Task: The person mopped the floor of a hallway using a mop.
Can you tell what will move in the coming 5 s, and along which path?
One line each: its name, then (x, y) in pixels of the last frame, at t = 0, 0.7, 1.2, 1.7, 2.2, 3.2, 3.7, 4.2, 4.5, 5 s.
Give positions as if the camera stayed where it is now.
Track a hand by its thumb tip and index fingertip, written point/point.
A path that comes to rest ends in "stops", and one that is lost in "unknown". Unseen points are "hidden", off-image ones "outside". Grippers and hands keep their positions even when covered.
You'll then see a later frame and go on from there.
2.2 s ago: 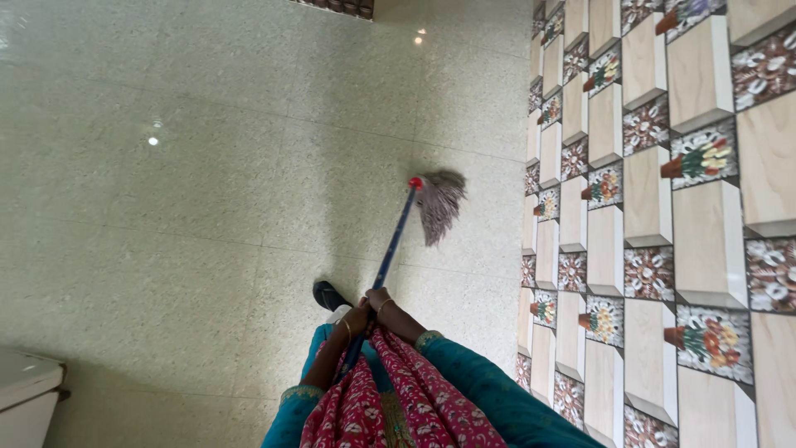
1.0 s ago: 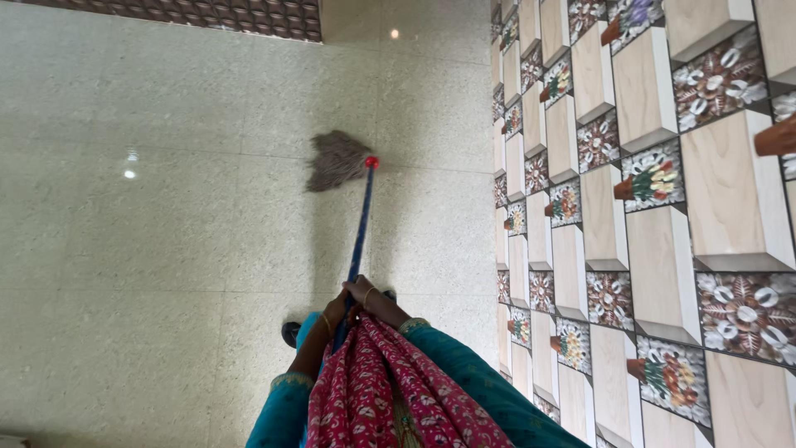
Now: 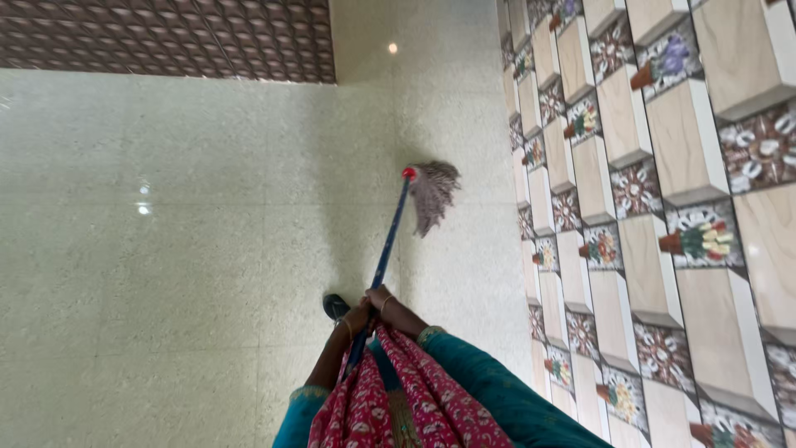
string mop with blue handle: (394, 224) (246, 232) (385, 196) (435, 221) (376, 133) (470, 80) (484, 72) outside outside (474, 59)
left hand: (382, 301)/(380, 312) (256, 306)/(274, 323) (354, 254)/(354, 279) (397, 266)/(395, 286) (369, 202)/(373, 220) (443, 127)/(445, 149) (442, 110)/(439, 116) (370, 32)/(374, 50) (351, 45)/(358, 63) (443, 96)/(441, 115)
right hand: (362, 286)/(363, 292) (248, 308)/(264, 299) (352, 253)/(359, 253) (389, 256)/(380, 262) (358, 189)/(362, 194) (440, 121)/(436, 128) (436, 100)/(432, 107) (363, 31)/(369, 36) (342, 44)/(345, 51) (437, 92)/(433, 98)

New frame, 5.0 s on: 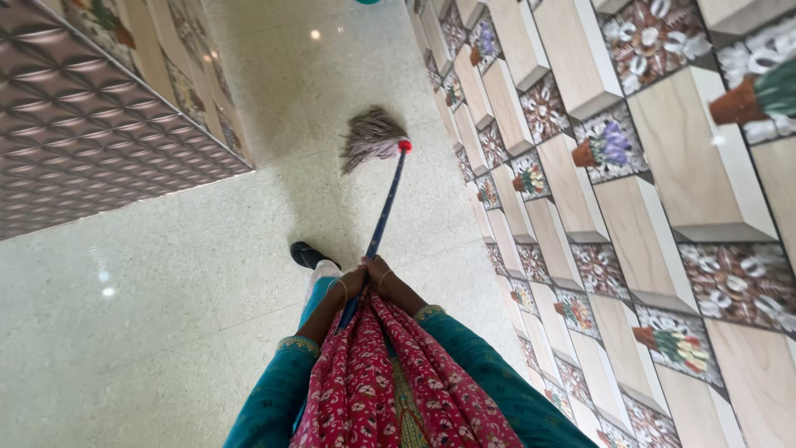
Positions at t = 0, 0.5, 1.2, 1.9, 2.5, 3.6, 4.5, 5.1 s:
string mop with blue handle: (389, 199) (440, 234) (282, 116) (278, 92) (373, 128) (221, 1) (328, 83) (327, 196)
left hand: (366, 259)/(370, 286) (395, 283)/(391, 305) (264, 197)/(271, 218) (261, 166)/(264, 187) (330, 183)/(331, 194) (257, 63)/(274, 77) (354, 151)/(358, 154) (373, 245)/(393, 251)
right hand: (358, 250)/(356, 257) (388, 271)/(381, 279) (252, 191)/(255, 197) (251, 155)/(256, 160) (322, 172)/(318, 175) (242, 70)/(251, 79) (333, 151)/(332, 161) (358, 250)/(364, 256)

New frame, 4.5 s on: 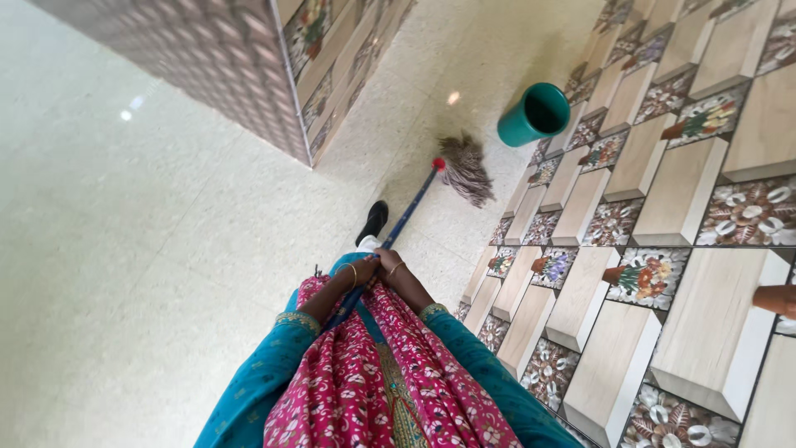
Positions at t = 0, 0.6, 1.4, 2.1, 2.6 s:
string mop with blue handle: (417, 199) (329, 279) (411, 415) outside outside
left hand: (383, 264)/(385, 266) (322, 347)/(331, 368) outside outside outside
right hand: (370, 245)/(361, 250) (307, 342)/(306, 350) outside outside outside

